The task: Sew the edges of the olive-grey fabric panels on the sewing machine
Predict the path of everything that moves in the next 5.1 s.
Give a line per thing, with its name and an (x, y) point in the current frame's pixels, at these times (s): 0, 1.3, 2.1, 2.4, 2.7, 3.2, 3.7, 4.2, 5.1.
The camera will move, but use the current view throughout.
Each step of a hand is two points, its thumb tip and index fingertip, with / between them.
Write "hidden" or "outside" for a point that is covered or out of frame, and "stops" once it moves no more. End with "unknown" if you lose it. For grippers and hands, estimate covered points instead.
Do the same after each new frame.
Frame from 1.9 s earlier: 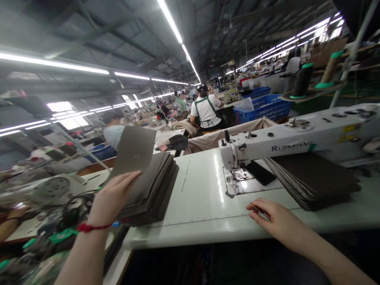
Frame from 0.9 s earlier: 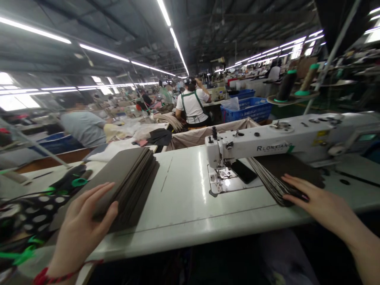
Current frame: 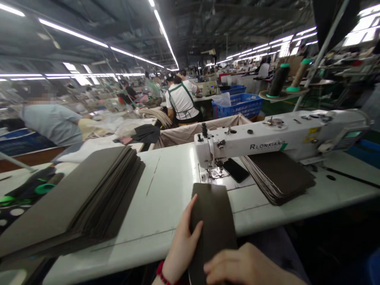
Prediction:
olive-grey fabric panel: (214, 226) (202, 208) (200, 200) (197, 193) (197, 185) (195, 174) (193, 165) (192, 158) (191, 157)
left hand: (202, 222)/(195, 197) (206, 212)/(207, 192) (201, 205)/(205, 190) (201, 205)/(205, 190) (201, 205)/(206, 190) (201, 204)/(206, 191) (204, 202)/(207, 188) (205, 190)/(205, 177) unknown

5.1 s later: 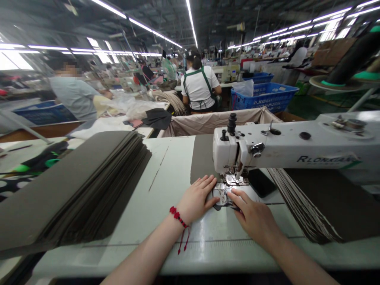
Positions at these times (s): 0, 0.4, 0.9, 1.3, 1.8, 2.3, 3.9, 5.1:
olive-grey fabric panel: (206, 157) (205, 157) (206, 156) (194, 182) (182, 233) (201, 229) (218, 239) (73, 170)
small dark thread snips: (234, 207) (234, 207) (233, 206) (236, 206) (250, 205) outside (318, 280) hidden
right hand: (240, 208)/(229, 193) (240, 208)/(229, 193) (239, 209)/(229, 194) (241, 209)/(232, 192) (250, 210)/(242, 202) outside (302, 272)/(291, 263) unknown

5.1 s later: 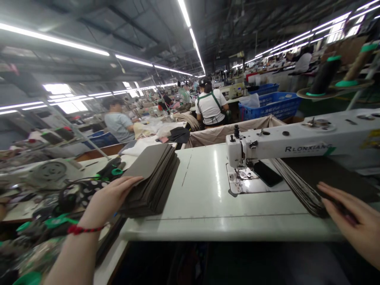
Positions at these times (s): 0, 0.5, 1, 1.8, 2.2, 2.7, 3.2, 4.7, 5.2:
olive-grey fabric panel: (328, 177) (326, 175) (247, 227) (226, 218) (227, 216) (231, 209) (231, 208) (225, 176) (222, 167)
small dark thread snips: hidden (341, 207) (293, 198) (245, 188) (246, 191) stops
left hand: (135, 186)/(142, 177) (166, 212)/(176, 198) (238, 211)/(225, 190) (226, 214)/(228, 198) (228, 209)/(230, 190) (234, 201)/(235, 183) (234, 199)/(234, 183) (232, 198)/(234, 184) (231, 197)/(233, 183)

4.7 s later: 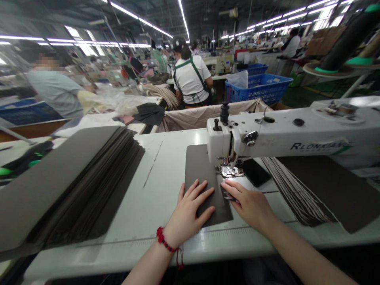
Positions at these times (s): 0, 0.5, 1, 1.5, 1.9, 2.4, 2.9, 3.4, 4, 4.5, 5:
olive-grey fabric panel: (204, 176) (201, 163) (199, 153) (200, 152) (200, 152) (200, 152) (197, 148) (170, 205) (200, 233) (204, 237) (204, 241)
small dark thread snips: (230, 199) (230, 199) (230, 199) (230, 198) (230, 199) (231, 199) (230, 194) (232, 196) (299, 274) (271, 262) (272, 259)
left hand: (211, 208)/(215, 190) (210, 207)/(213, 188) (211, 204)/(210, 183) unknown
right hand: (235, 199)/(223, 184) (235, 199)/(222, 184) (237, 199)/(223, 184) (237, 199)/(223, 185) (236, 199)/(223, 185) (237, 199)/(223, 185) (237, 201)/(224, 185) (239, 200)/(227, 188) (285, 265)/(282, 271) (274, 272)/(272, 272) (273, 265)/(271, 270)

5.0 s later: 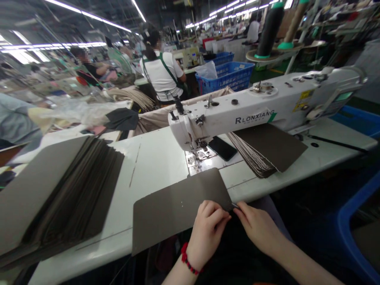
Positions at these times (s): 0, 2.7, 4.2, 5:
olive-grey fabric panel: (181, 207) (21, 199) stops
olive-grey fabric panel: (274, 143) (214, 200) (190, 194) (186, 187)
small dark thread snips: (237, 207) hidden (202, 174) (202, 174)
left hand: (227, 219)/(228, 223) (209, 215)/(214, 196) (185, 185)/(188, 171) (185, 185)/(187, 171)
right hand: (237, 210)/(237, 215) (200, 271)/(200, 264) (207, 173)/(196, 164) (209, 173)/(195, 164)

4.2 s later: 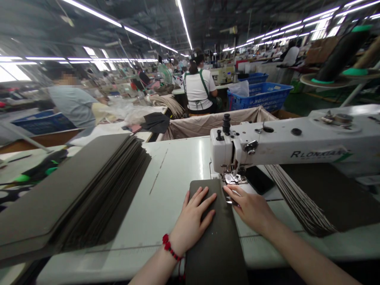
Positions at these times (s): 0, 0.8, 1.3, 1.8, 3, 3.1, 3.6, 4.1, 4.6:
olive-grey fabric panel: (213, 223) (210, 214) (209, 196) (207, 179) (203, 159) (203, 159) (203, 159) (203, 159) (198, 169)

